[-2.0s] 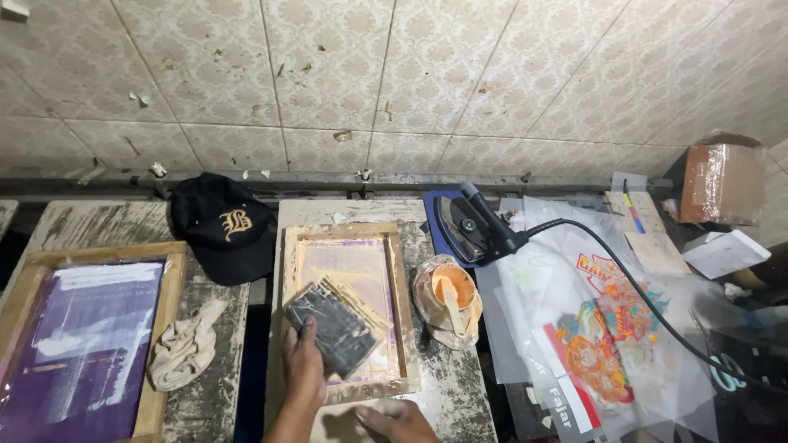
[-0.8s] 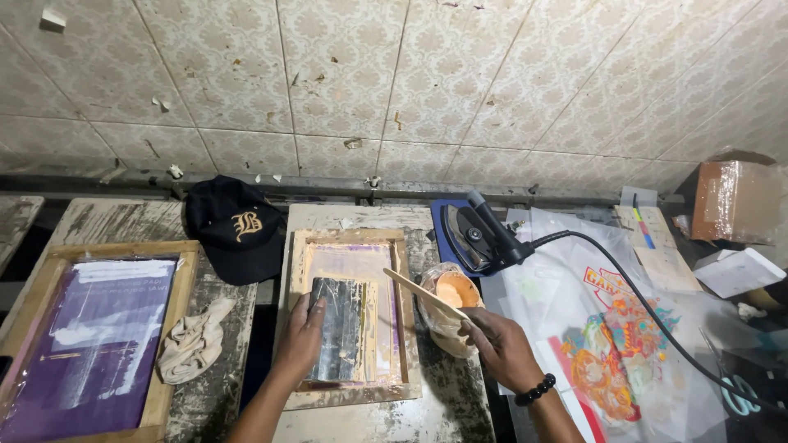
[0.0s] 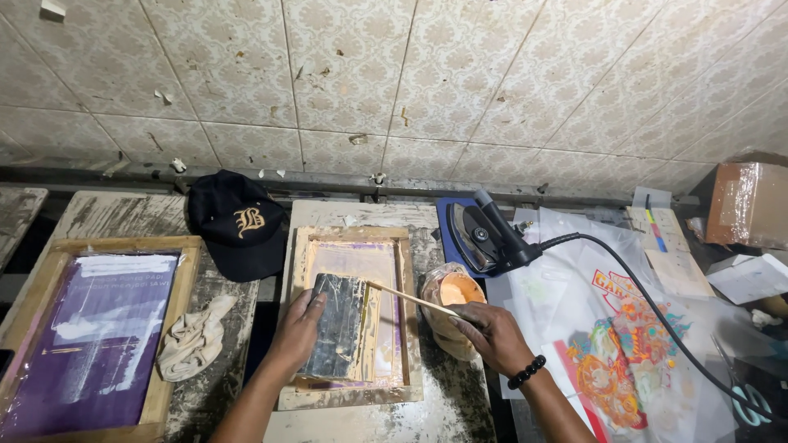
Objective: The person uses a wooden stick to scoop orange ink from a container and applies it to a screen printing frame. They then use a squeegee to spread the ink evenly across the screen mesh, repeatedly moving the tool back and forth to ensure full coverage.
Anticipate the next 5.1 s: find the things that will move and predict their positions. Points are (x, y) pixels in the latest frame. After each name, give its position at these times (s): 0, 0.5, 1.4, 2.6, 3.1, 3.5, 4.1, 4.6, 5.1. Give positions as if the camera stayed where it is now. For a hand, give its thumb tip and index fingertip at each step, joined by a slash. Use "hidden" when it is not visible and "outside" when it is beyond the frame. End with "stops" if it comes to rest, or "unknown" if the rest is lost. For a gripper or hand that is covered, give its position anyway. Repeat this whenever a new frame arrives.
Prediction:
dark ink-stained squeegee: (339, 327) (333, 319) (301, 294) (322, 327) (317, 323) (322, 322) (297, 305) (289, 322) (331, 325)
flat wooden stick: (416, 300) (409, 326) (402, 306) (403, 299) (396, 324) (397, 349) (407, 333) (351, 304) (450, 305)
left hand: (322, 295)/(311, 287) (315, 285)/(303, 278) (274, 266)/(262, 266) (303, 294)/(291, 283) (298, 289)/(290, 282) (308, 289)/(297, 279) (274, 276)/(262, 273) (257, 297)/(249, 291) (314, 351)/(319, 326)
right hand: (453, 321)/(444, 308) (450, 345)/(439, 333) (434, 343)/(426, 344) (439, 318)/(431, 307) (434, 345)/(425, 335) (437, 370)/(433, 369) (439, 361)/(429, 351) (375, 350)/(370, 315) (480, 336)/(469, 340)

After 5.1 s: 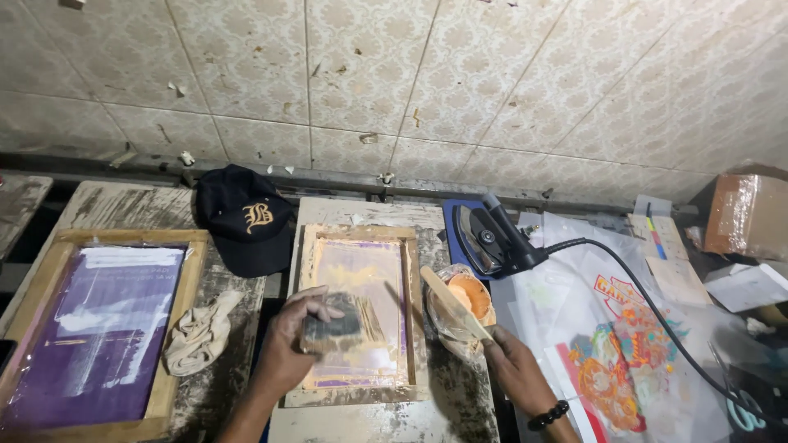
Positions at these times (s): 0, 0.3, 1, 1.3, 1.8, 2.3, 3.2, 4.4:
dark ink-stained squeegee: (339, 322) (361, 339) (352, 339) (351, 339) (350, 338) (341, 332) (323, 318) (303, 336)
flat wooden stick: (457, 305) (446, 306) (431, 304) (431, 304) (430, 308) (430, 329) (424, 380) (380, 315)
left hand: (321, 348)/(327, 322) (356, 366)/(345, 358) (328, 343)/(333, 358) (315, 339)/(333, 356) (329, 343)/(331, 352) (330, 350)/(325, 345) (314, 329)/(310, 326) (294, 355)/(284, 349)
right hand: (485, 337)/(474, 341) (479, 329)/(470, 335) (467, 322)/(462, 327) (467, 323)/(462, 326) (467, 328)/(465, 337) (465, 347)/(458, 350) (464, 392)/(462, 404) (389, 360)/(393, 329)

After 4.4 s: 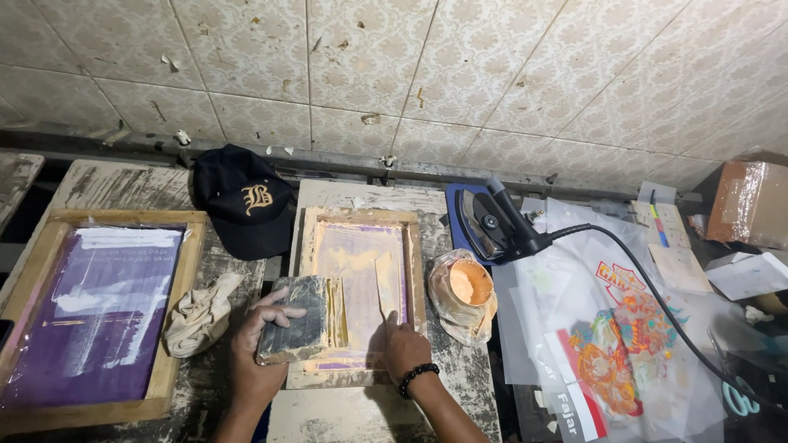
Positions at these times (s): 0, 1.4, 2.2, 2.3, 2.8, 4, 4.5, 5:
dark ink-stained squeegee: (304, 319) (285, 318) (307, 312) (315, 312) (353, 332) (397, 259) (401, 252) (378, 253)
flat wooden stick: (380, 299) (349, 288) (480, 306) (493, 305) (475, 303) stops
left hand: (294, 338)/(284, 331) (279, 336)/(263, 331) (294, 325)/(288, 322) (322, 325)/(302, 313) (348, 336)/(321, 311) unknown
right hand: (390, 343)/(393, 313) (376, 351)/(370, 294) (511, 350)/(500, 320) (517, 330)/(511, 312) (415, 370)/(425, 322) (385, 291)/(403, 283) (403, 274)/(402, 276) (379, 279)/(380, 272)

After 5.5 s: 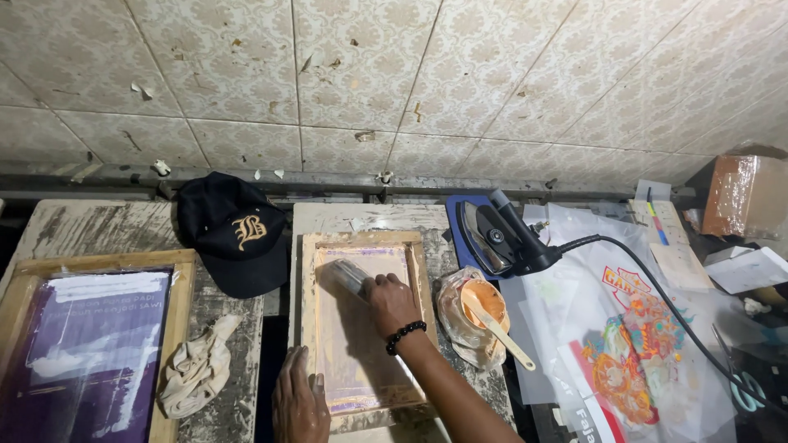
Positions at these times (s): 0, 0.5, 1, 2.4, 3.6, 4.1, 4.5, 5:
dark ink-stained squeegee: (358, 283) (366, 323) (368, 308) (370, 314) (374, 328) (365, 308) (369, 290) (364, 269)
right hand: (376, 295)/(370, 291) (380, 331)/(371, 311) (381, 325)/(374, 302) (377, 336)/(370, 309) (382, 341)/(374, 319) (374, 310)/(379, 310) (375, 305)/(372, 286) (371, 270)/(374, 274)

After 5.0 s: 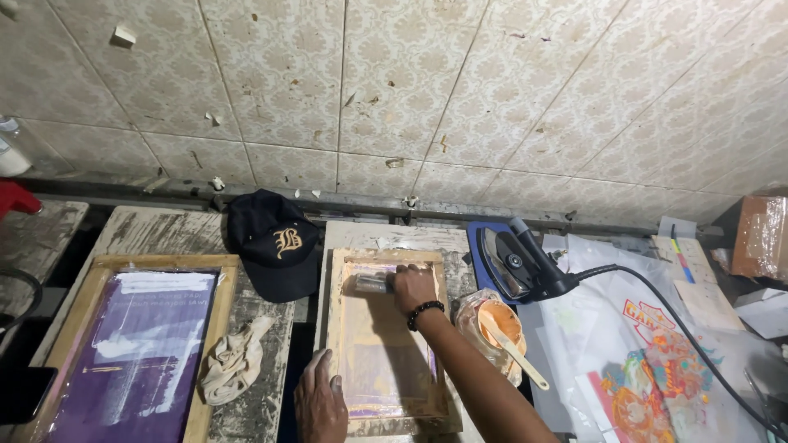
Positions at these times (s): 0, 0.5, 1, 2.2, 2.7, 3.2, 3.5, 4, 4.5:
dark ink-stained squeegee: (384, 283) (392, 321) (393, 303) (392, 307) (380, 334) (379, 326) (387, 285) (385, 358) (386, 348)
left hand: (335, 379)/(329, 352) (337, 378)/(330, 351) (338, 377)/(332, 351) (375, 400)/(372, 381) unknown
right hand: (391, 285)/(394, 289) (401, 322)/(396, 319) (406, 302)/(397, 300) (404, 307)/(397, 303) (392, 337)/(391, 342) (378, 344)/(382, 323) (398, 284)/(393, 286) (391, 358)/(390, 355) (392, 348)/(393, 347)

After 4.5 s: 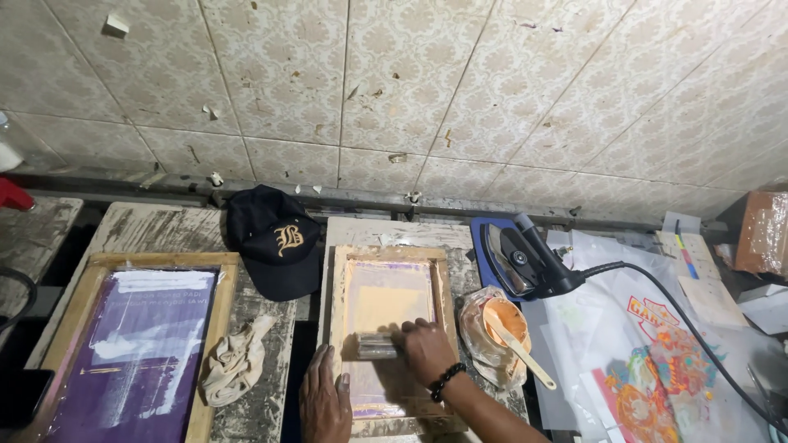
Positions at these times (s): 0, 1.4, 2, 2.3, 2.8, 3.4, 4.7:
dark ink-stained squeegee: (392, 346) (394, 291) (396, 340) (387, 328) (386, 286) (390, 301) (389, 305)
right hand: (398, 346)/(398, 345) (406, 293)/(398, 287) (407, 336)/(407, 338) (394, 355)/(387, 321) (399, 284)/(398, 291) (397, 308)/(394, 296) (401, 323)/(391, 300)

